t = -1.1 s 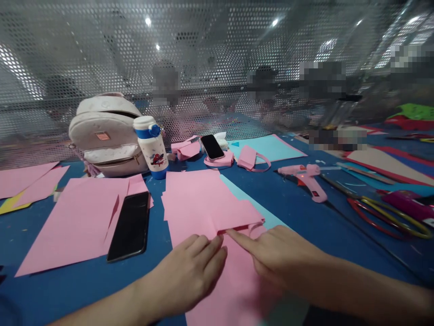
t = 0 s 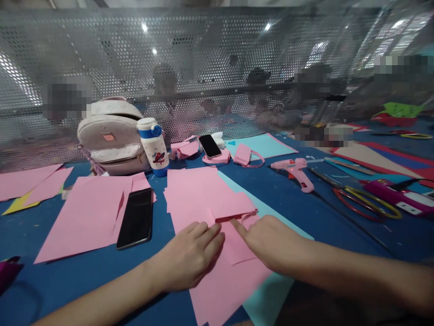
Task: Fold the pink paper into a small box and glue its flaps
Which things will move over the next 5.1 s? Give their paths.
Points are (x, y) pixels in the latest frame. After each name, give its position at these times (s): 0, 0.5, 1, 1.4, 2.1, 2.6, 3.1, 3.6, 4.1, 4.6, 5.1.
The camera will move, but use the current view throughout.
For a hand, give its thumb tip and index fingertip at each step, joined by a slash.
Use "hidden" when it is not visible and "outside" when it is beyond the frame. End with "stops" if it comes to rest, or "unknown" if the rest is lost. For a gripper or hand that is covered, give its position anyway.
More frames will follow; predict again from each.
folded pink paper box: (232, 222) (234, 221) (236, 229) (237, 229) (232, 229) (228, 225) (234, 217) (230, 186) (220, 186) (217, 197) (221, 208)
left hand: (213, 255)/(225, 235) (215, 255)/(226, 236) (220, 248)/(226, 235) (210, 226)/(217, 225) (231, 225)/(232, 230) (234, 230)/(233, 214) (234, 214)/(234, 200) (213, 188)/(225, 180) (208, 187)/(202, 169) (209, 199)/(217, 193) (200, 209)/(216, 201)
right hand: (256, 239)/(232, 221) (258, 231)/(237, 223) (227, 218)/(212, 208) (221, 217)/(213, 207) (213, 218)/(211, 200) (210, 223)/(206, 193) (226, 220)/(213, 176) (239, 193)/(227, 174) (237, 193)/(233, 183) (234, 205)/(224, 189) (295, 192)/(295, 196)

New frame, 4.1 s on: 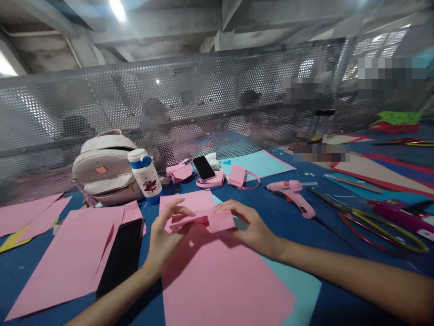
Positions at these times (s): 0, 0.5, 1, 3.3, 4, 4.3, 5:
folded pink paper box: (203, 218) (202, 230) (205, 246) stops
pink hot glue gun: (291, 192) (291, 192) (291, 192) (257, 274) (265, 266) (268, 264) (271, 269)
left hand: (192, 220)/(185, 200) (191, 234)/(200, 226) (181, 247)/(200, 236) (179, 248)/(198, 239) stops
right hand: (221, 227)/(217, 215) (223, 239)/(211, 221) (287, 221)/(289, 225) (255, 286)/(267, 292) (267, 282)/(270, 283) (269, 278)/(279, 281) (272, 279)/(287, 286)

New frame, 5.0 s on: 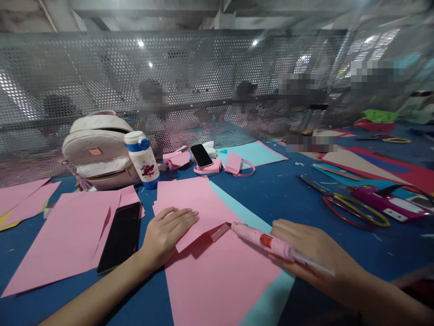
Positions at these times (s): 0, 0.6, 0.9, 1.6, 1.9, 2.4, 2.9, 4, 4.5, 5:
pink hot glue gun: (266, 242) (263, 243) (261, 244) (256, 246) (256, 244) (260, 239) (265, 243) (276, 208) (278, 180) (285, 186)

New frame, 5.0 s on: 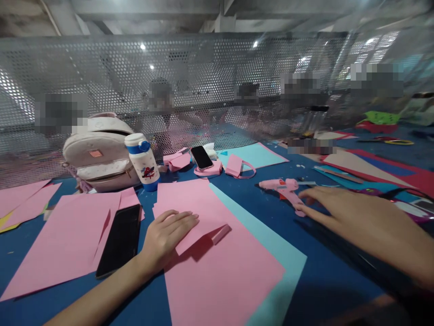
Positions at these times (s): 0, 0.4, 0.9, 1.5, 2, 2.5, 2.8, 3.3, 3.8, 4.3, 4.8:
folded pink paper box: (205, 226) (204, 227) (201, 217) (205, 220) (207, 221) (207, 221) (207, 221) (203, 216) stops
left hand: (182, 227)/(200, 220) (180, 227)/(199, 220) (180, 224)/(193, 214) (186, 232)/(197, 217) (187, 233)/(200, 220) (187, 231)/(201, 223) (187, 232)/(201, 221) (180, 226)/(183, 203) (211, 257)/(215, 250) (205, 257)/(215, 234) (208, 264)/(217, 230)

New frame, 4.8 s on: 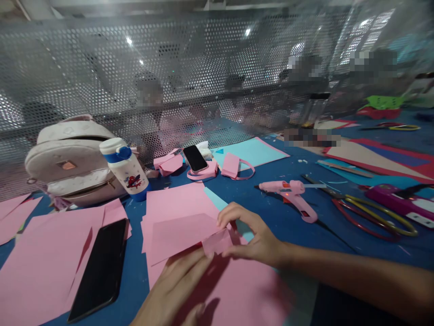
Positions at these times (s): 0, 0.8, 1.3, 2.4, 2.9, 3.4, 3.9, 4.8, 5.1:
left hand: (201, 302)/(210, 257) (199, 298)/(211, 257) (197, 295)/(211, 256) stops
right hand: (224, 256)/(221, 230) (225, 257)/(223, 230) (224, 261)/(220, 233) (223, 258)/(216, 235) (226, 260)/(217, 232) (233, 231)/(224, 230) (225, 236)/(225, 234) (226, 231)/(229, 235) (224, 229)/(229, 235)

